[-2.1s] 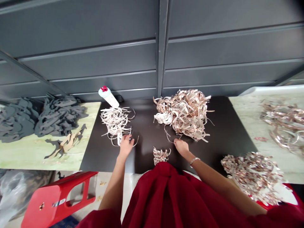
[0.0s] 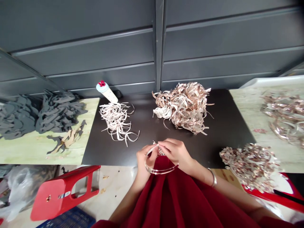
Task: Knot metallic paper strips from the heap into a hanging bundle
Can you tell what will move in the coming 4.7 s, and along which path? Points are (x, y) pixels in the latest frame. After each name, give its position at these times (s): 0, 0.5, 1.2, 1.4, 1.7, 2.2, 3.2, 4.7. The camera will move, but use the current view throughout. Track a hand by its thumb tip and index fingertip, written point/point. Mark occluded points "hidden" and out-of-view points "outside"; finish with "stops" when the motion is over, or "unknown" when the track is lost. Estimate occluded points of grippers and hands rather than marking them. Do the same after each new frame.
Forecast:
metallic paper strip with white backing: (151, 168) (151, 169) (153, 171) (151, 169) (154, 168) (153, 167) (149, 142) (154, 141)
left hand: (157, 147)/(162, 148) (157, 146)/(161, 151) (160, 149)/(165, 150) (157, 147)/(161, 150) (157, 147)/(162, 150) (157, 147)/(161, 154) (164, 152)/(159, 159) (159, 156)/(162, 152)
right hand: (161, 145)/(157, 149) (160, 144)/(157, 147) (166, 145)/(164, 152) (164, 144)/(161, 147) (162, 145)/(160, 151) (162, 144)/(163, 147) (159, 151)/(161, 153) (160, 154)/(163, 160)

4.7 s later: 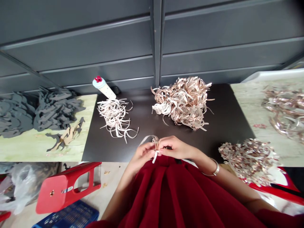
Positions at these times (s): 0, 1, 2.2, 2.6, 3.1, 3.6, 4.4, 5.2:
metallic paper strip with white backing: (152, 138) (146, 140) (150, 143) (158, 145) (150, 138) (155, 143) (152, 144) (140, 143)
left hand: (157, 154)/(161, 149) (157, 152)/(151, 136) (155, 147)/(151, 143) (157, 152)/(154, 153) (154, 150)/(158, 148) (154, 150)/(159, 148) (156, 148)/(157, 141) (150, 147)/(154, 148)
right hand: (158, 152)/(161, 157) (159, 150)/(150, 148) (167, 145)/(166, 144) (178, 137)/(181, 136) (151, 152)/(155, 147) (157, 142)/(159, 142) (163, 146)/(153, 137) (171, 144)/(166, 137)

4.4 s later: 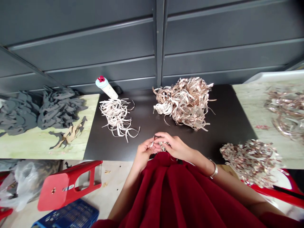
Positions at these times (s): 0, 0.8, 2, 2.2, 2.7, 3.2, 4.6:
metallic paper strip with white backing: (153, 142) (142, 141) (120, 139) (113, 141) (115, 141) hidden hidden
left hand: (157, 146)/(158, 140) (151, 145)/(155, 146) (129, 140)/(134, 134) (121, 142)/(126, 135) (129, 147)/(120, 143) (118, 130)/(107, 128) (156, 135)/(157, 137)
right hand: (164, 144)/(154, 136) (172, 142)/(167, 136) (162, 143)/(161, 139) (162, 140)/(162, 138) (159, 145)/(159, 144) (162, 139)/(163, 137) (158, 139)/(159, 141)

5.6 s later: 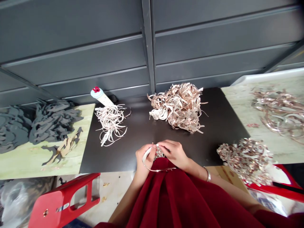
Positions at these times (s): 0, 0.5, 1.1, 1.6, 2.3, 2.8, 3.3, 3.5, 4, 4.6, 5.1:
metallic paper strip with white backing: (145, 162) (144, 155) (145, 152) (148, 171) (157, 183) (156, 179) (156, 177) (158, 177) (148, 177) (142, 142) (151, 149)
left hand: (156, 146)/(157, 150) (148, 142)/(151, 145) (157, 148)/(159, 157) (156, 151)/(161, 160) (160, 154)/(163, 162) (158, 154)/(157, 166) (156, 153)/(158, 163) (158, 155)/(158, 165) (155, 155)/(157, 164) (160, 153)/(161, 163) (163, 157)/(163, 167)
right hand: (160, 147)/(156, 148) (164, 151)/(161, 154) (164, 152)/(160, 150) (166, 150)/(160, 149) (163, 150)/(167, 159) (159, 153)/(163, 158) (160, 152)/(162, 157) (161, 154)/(162, 158) (160, 150)/(160, 153) (160, 155)/(162, 156) (163, 158)/(163, 159)

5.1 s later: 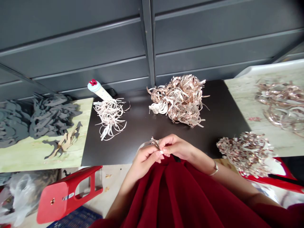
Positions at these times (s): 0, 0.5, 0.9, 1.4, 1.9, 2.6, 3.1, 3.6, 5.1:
metallic paper strip with white backing: (150, 143) (152, 129) (153, 133) (151, 141) (151, 151) (147, 139) (154, 159) (154, 165) (156, 167)
left hand: (162, 151)/(162, 161) (154, 151)/(157, 158) (155, 153)/(157, 163) (160, 156)/(157, 144) (158, 160)/(155, 152) (149, 137)/(146, 150) (153, 138)/(154, 136) (153, 140)/(158, 144) (153, 144)/(156, 152)
right hand: (162, 152)/(162, 153) (160, 150)/(158, 150) (161, 148)/(164, 153) (158, 153)/(159, 153) (163, 149)/(158, 148) (161, 138)/(156, 133) (148, 143)/(154, 149) (158, 139)/(155, 140) (157, 143)/(160, 147)

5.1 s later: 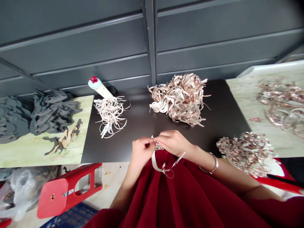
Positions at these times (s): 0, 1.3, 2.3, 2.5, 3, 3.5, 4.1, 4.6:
metallic paper strip with white backing: (156, 165) (151, 135) (158, 145) (155, 129) (155, 138) (156, 133) (157, 138) (158, 138)
left hand: (154, 142)/(156, 150) (159, 143)/(155, 149) (158, 151)/(166, 155) (157, 149)/(164, 151) (159, 152)/(166, 155) (159, 147)/(163, 137) (164, 148)/(165, 137) (162, 142)/(165, 137)
right hand: (158, 141)/(160, 145) (157, 141)/(158, 146) (164, 146)/(162, 148) (161, 153)/(159, 146) (165, 142)/(162, 145) (165, 142)/(162, 145) (161, 145)/(157, 145) (164, 141)/(160, 144)

